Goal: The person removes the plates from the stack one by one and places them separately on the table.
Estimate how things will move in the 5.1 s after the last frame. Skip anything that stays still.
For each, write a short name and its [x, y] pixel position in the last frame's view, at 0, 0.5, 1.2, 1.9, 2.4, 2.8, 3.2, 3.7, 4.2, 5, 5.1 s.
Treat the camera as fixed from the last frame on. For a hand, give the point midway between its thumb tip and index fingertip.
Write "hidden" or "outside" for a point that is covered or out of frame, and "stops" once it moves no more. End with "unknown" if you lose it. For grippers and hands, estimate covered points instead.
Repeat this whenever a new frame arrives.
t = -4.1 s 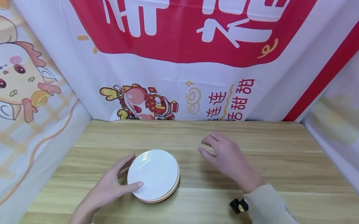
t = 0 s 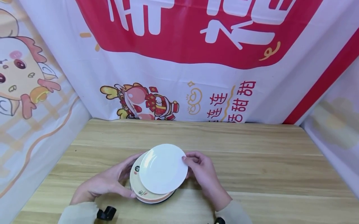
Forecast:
small white plate: [163, 169] [167, 158] [183, 138] [183, 138] [179, 140] [178, 141] [178, 141] [178, 141] [181, 140] stops
cream floral plate: [146, 180] [146, 180] [146, 180] [146, 180] [146, 180] [146, 180] [146, 180] [146, 180] [146, 180] [158, 172] [159, 172]
right hand: [180, 157] [185, 150] [196, 142] [195, 144] [191, 147] [191, 148] [191, 148] [191, 148] [186, 152] [173, 166] [173, 166]

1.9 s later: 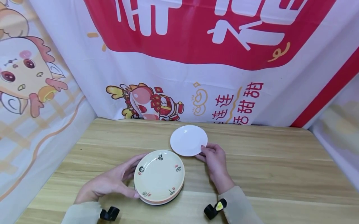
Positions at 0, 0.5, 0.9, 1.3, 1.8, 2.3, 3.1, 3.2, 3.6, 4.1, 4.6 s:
cream floral plate: [159, 175] [159, 175] [159, 175] [159, 175] [159, 175] [159, 175] [165, 175] [166, 175] [168, 174] [170, 174] [174, 172]
right hand: [200, 145] [195, 149] [195, 150] [195, 150] [196, 149] [191, 154] [178, 167] [178, 168] [178, 167] [180, 165] [181, 162]

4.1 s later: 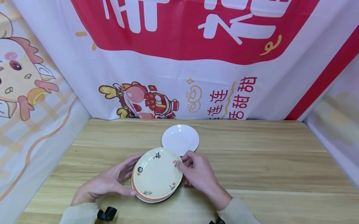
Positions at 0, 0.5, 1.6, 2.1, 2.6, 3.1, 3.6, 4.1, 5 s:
cream floral plate: [158, 173] [161, 171] [180, 148] [193, 142] [209, 137] [220, 135] [226, 135] stops
right hand: [176, 163] [177, 160] [196, 144] [208, 141] [223, 140] [233, 140] [239, 140] [238, 143] [238, 144]

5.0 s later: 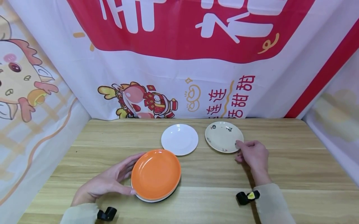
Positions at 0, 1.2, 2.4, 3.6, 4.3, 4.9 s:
right hand: [237, 143] [218, 142] [174, 172] [174, 171] stops

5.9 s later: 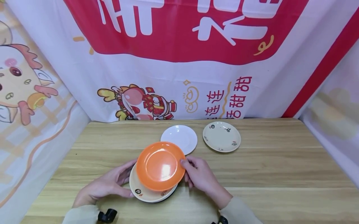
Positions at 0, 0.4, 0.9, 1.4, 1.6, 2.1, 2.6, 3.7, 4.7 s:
orange plate: [161, 166] [173, 164] [193, 165] [207, 174] [209, 180] [213, 180] stops
right hand: [178, 165] [188, 163] [208, 165] [221, 176] [223, 181] [227, 181] [226, 181] [228, 182] [197, 163]

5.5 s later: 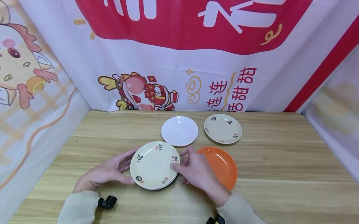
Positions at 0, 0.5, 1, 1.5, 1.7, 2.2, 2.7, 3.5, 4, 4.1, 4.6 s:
cream floral plate: [155, 165] [156, 164] [157, 164] [158, 165] [158, 165] [158, 166] [158, 166] [183, 156] [205, 157] [210, 159] [238, 164]
right hand: [173, 159] [174, 160] [176, 161] [177, 160] [176, 160] [175, 160] [175, 158] [200, 153] [222, 156] [227, 157] [254, 164]

